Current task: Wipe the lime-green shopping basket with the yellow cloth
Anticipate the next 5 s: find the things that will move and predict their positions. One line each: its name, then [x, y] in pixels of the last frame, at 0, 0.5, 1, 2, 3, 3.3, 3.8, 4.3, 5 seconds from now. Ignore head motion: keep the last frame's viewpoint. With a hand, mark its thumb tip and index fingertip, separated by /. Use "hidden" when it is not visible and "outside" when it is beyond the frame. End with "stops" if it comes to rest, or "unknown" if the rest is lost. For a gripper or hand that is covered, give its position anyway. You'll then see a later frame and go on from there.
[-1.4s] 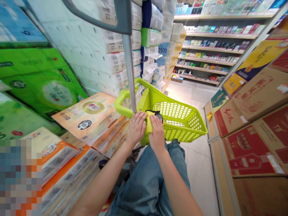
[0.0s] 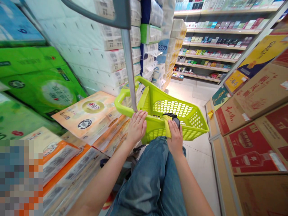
yellow and dark grey cloth: [171, 123] [154, 118] [179, 125] [168, 123] [178, 125] [168, 122] [169, 122] [168, 122] [176, 124]
right hand: [172, 137]/[168, 120] [155, 129]/[152, 115] [176, 138]/[174, 122] [169, 134]/[166, 119] [176, 136]/[174, 121] [165, 132]/[164, 117] [169, 135]/[166, 119] [165, 134]/[164, 118] [174, 137]/[172, 121]

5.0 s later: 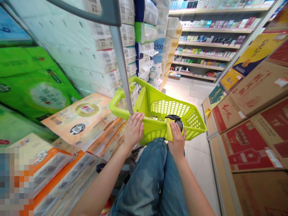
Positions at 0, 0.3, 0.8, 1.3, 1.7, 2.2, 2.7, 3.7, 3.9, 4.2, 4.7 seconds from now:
yellow and dark grey cloth: [173, 125] [156, 122] [172, 125] [174, 124] [174, 125] [164, 124] [157, 123] [149, 122] [157, 123] [179, 128] [152, 122]
lime-green shopping basket: [160, 113] [162, 112] [166, 111] [166, 109] [166, 111] [166, 113] [164, 113] [160, 112] stops
right hand: [172, 138]/[169, 122] [155, 132]/[152, 117] [172, 137]/[168, 121] [173, 137]/[172, 121] [171, 137]/[171, 122] [164, 137]/[161, 121] [156, 133]/[155, 118] [149, 135]/[146, 118] [158, 138]/[155, 121] [176, 142]/[176, 126] [153, 136]/[149, 120]

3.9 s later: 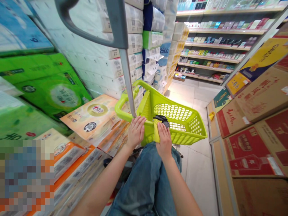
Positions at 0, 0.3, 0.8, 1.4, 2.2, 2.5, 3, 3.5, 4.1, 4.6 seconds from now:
yellow and dark grey cloth: [160, 125] [180, 131] [156, 124] [171, 129] [180, 130] [150, 122] [181, 131] [156, 124] [154, 124] [180, 131]
right hand: [160, 139]/[158, 124] [177, 144]/[177, 128] [156, 137]/[153, 122] [168, 140]/[167, 125] [176, 141]/[176, 127] [151, 134]/[147, 119] [177, 144]/[176, 128] [156, 138]/[153, 122] [154, 137]/[152, 121] [177, 145]/[176, 129]

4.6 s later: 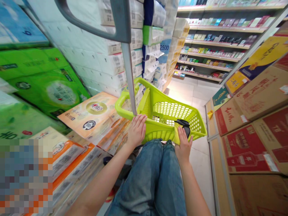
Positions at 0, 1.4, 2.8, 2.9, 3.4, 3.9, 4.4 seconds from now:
yellow and dark grey cloth: [181, 129] [157, 123] [153, 121] [151, 121] [173, 128] [167, 126] [154, 122]
right hand: [177, 143]/[177, 127] [157, 136]/[154, 121] [154, 134]/[151, 119] [151, 134]/[148, 118] [169, 140]/[170, 124] [166, 139]/[164, 123] [155, 136]/[153, 120]

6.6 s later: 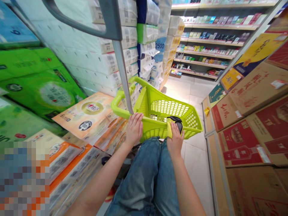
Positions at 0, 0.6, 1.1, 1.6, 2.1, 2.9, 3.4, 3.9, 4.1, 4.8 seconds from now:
yellow and dark grey cloth: [173, 125] [164, 124] [147, 119] [174, 126] [154, 121] [154, 121] [160, 122] [170, 125] [169, 125] [173, 126]
right hand: [170, 137]/[170, 122] [164, 137]/[163, 120] [148, 132]/[146, 117] [170, 138]/[171, 122] [154, 134]/[151, 119] [155, 135]/[152, 119] [157, 135]/[156, 119] [168, 139]/[167, 123] [165, 137]/[165, 121] [170, 139]/[170, 123]

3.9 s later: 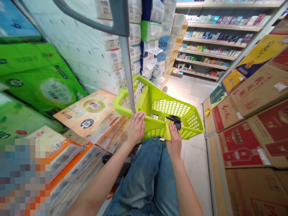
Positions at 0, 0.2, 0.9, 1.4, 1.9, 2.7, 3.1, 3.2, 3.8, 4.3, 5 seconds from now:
yellow and dark grey cloth: [172, 125] [171, 124] [175, 126] [155, 121] [160, 121] [168, 123] [154, 120] [163, 123] [151, 119] [177, 126] [171, 125]
right hand: [170, 139]/[169, 123] [167, 137]/[167, 121] [172, 139]/[172, 123] [155, 135]/[151, 119] [159, 134]/[156, 118] [164, 135]/[164, 119] [156, 132]/[152, 116] [164, 135]/[161, 119] [151, 131]/[149, 115] [174, 138]/[175, 122] [170, 137]/[169, 122]

